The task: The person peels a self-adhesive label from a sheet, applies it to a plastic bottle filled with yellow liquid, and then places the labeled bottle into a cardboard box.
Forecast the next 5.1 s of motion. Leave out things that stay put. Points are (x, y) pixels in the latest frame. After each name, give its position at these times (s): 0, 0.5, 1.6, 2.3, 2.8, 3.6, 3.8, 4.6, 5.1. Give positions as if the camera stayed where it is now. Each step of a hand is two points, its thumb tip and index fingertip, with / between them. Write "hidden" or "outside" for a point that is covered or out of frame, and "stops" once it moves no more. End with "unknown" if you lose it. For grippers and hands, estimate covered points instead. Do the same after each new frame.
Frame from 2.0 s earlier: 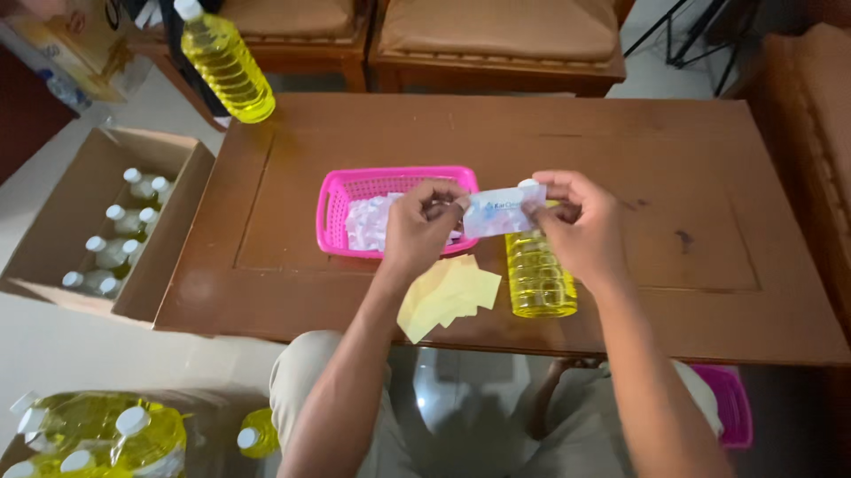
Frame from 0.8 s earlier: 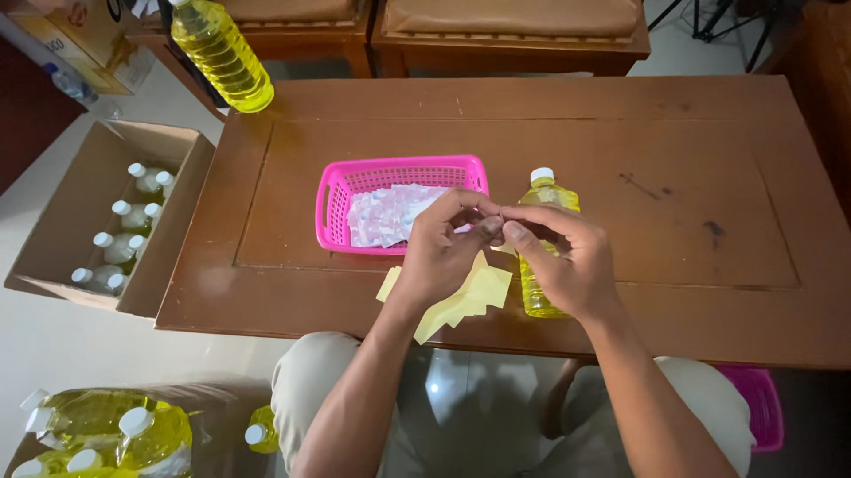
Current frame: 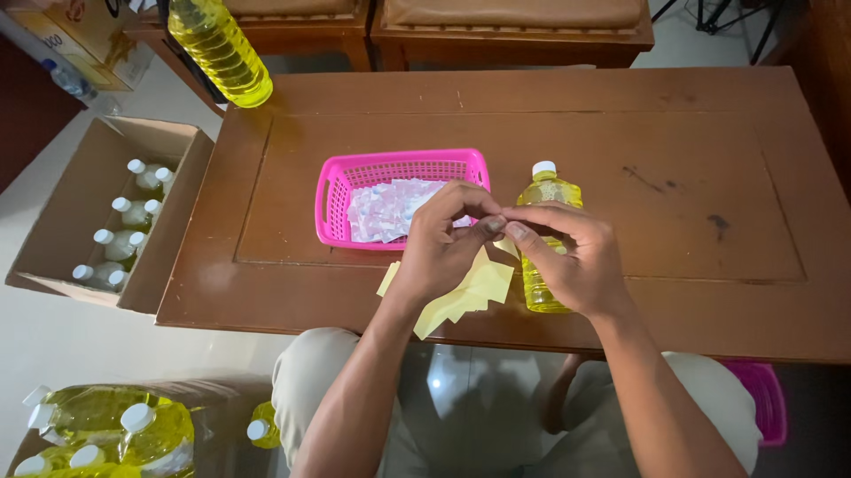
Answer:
yellow label backing paper: (505, 244) (506, 243) (504, 248) (504, 248) (504, 248) (504, 248) (503, 247) (503, 238) (502, 223)

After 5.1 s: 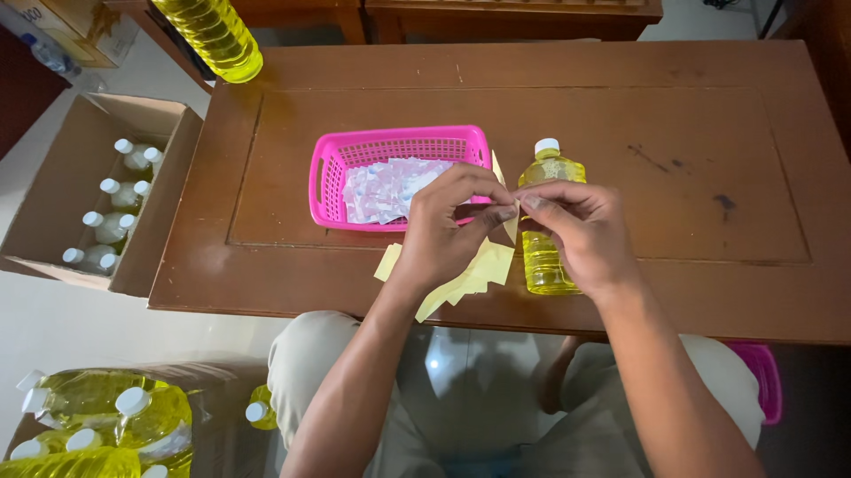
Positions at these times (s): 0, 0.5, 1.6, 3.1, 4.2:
yellow label backing paper: (505, 202) (511, 191) (512, 165) (505, 175) (491, 172)
left hand: (512, 205)/(508, 195) (504, 198)/(507, 189) (484, 201)/(490, 185) (491, 199)/(498, 172) (477, 195)/(489, 170)
right hand: (522, 199)/(518, 197) (518, 199)/(516, 191) (519, 206)/(514, 182) (533, 193)/(525, 182) (539, 190)/(540, 173)

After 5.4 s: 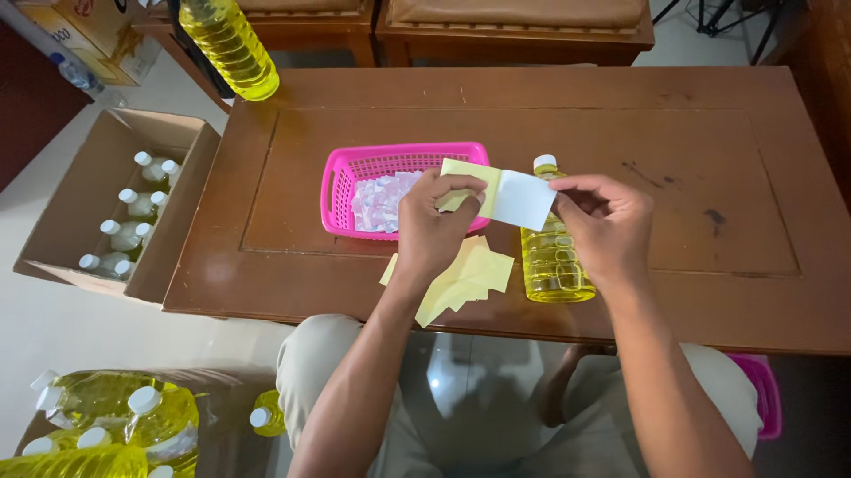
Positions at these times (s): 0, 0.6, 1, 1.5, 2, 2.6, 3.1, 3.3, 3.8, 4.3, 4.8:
pastel printed adhesive label: (524, 200) (528, 199) (535, 201) (549, 208) (547, 222) (551, 255) (572, 180) (571, 178) (574, 184) (566, 194) (565, 198)
yellow label backing paper: (469, 186) (464, 191) (459, 197) (465, 229) (466, 270) stops
left hand: (476, 199)/(480, 186) (476, 201)/(471, 184) (468, 201)/(446, 147) (449, 234)/(441, 212) (443, 263)/(441, 255) (529, 229)/(534, 215) (527, 172)/(531, 164) (523, 172)/(529, 164) (512, 186)/(536, 160) (531, 226)/(541, 173) (542, 233)/(542, 179)
right hand: (551, 195)/(553, 182) (554, 191)/(561, 178) (565, 192)/(569, 180) (582, 191)/(582, 179) (571, 198)/(577, 171) (549, 228)/(544, 188) (615, 180)/(615, 165) (612, 171)/(611, 164) (615, 173)/(610, 169) (600, 184)/(601, 184) (600, 190)/(599, 189)

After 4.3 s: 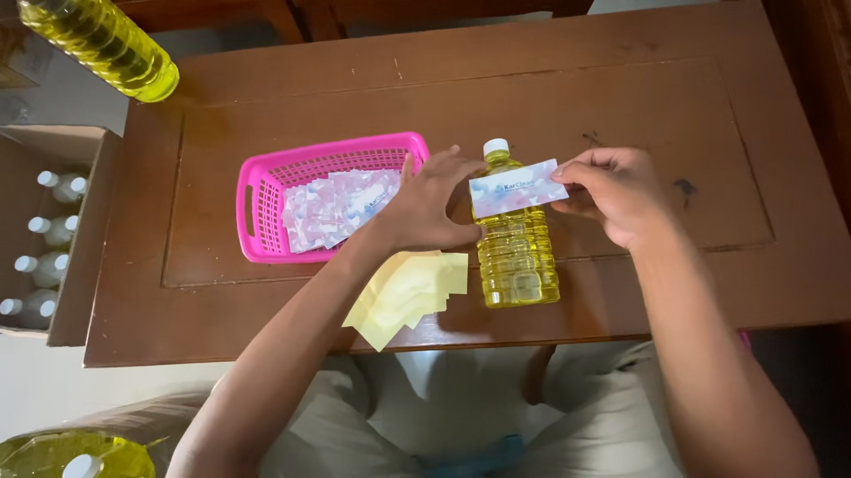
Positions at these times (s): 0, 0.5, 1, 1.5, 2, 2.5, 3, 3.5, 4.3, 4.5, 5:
left hand: (480, 234)/(486, 167) (493, 241)/(488, 175) (496, 234)/(486, 178) (494, 231)/(485, 180) (490, 230)/(485, 182) (490, 233)/(487, 187) (490, 237)/(487, 188) (489, 247)/(485, 196) (488, 279)/(483, 226) (491, 269)/(483, 226) (523, 243)/(506, 194)
right hand: (554, 175)/(555, 173) (554, 180)/(554, 178) (556, 179)/(554, 175) (556, 180)/(553, 174) (555, 178)/(553, 173) (554, 180)/(552, 176) (554, 180)/(552, 174) (553, 182)/(551, 176) (553, 181)/(551, 173) (551, 183)/(549, 174) (549, 194)/(549, 179)

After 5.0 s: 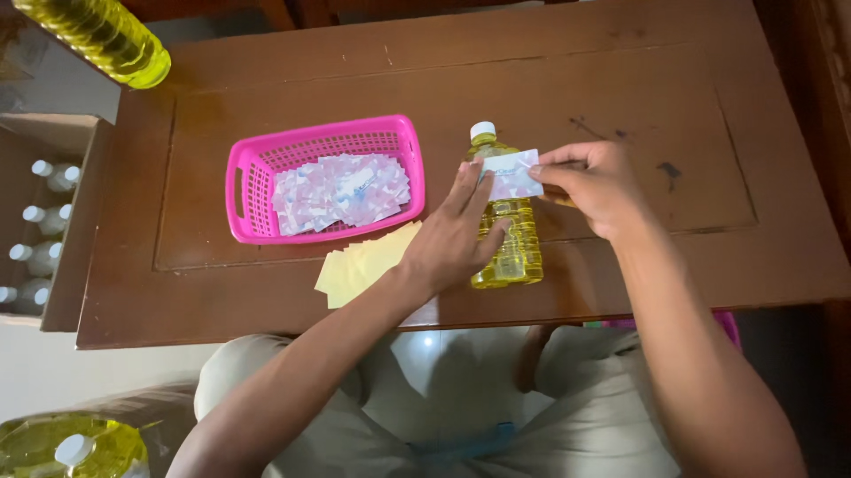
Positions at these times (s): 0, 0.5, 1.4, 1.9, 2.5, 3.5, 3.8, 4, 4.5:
pastel printed adhesive label: (505, 175) (497, 178) (491, 178) (491, 180) (489, 180) (505, 207) (468, 234) (396, 243) outside
plastic bottle of yellow liquid: (500, 210) (500, 210) (500, 210) (500, 210) (496, 214) (502, 218) (463, 247) (376, 281) outside
left hand: (507, 222)/(491, 174) (494, 223)/(493, 176) (499, 221)/(471, 179) (497, 221)/(485, 180) (491, 231)/(478, 170) (493, 291)/(458, 205) (452, 358)/(390, 247) (377, 438)/(280, 327) outside
right hand: (534, 175)/(534, 161) (524, 182)/(526, 169) (515, 183)/(521, 167) (512, 174)/(521, 165) (478, 167)/(492, 168) (459, 229)/(509, 136) (419, 263)/(471, 154) (354, 254)/(402, 181) outside

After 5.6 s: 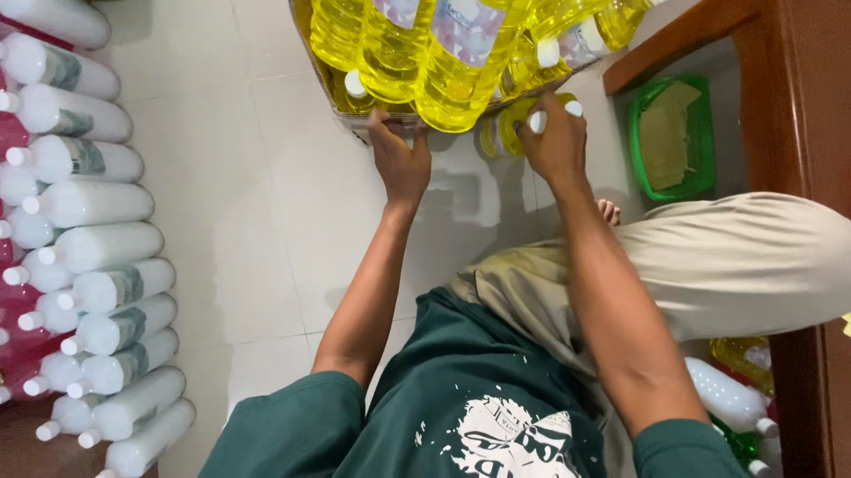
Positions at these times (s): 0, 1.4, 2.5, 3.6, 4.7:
left hand: (419, 119)/(389, 113) (495, 173)/(459, 141) outside outside outside
right hand: (524, 121)/(533, 113) (615, 110)/(601, 116) outside outside outside

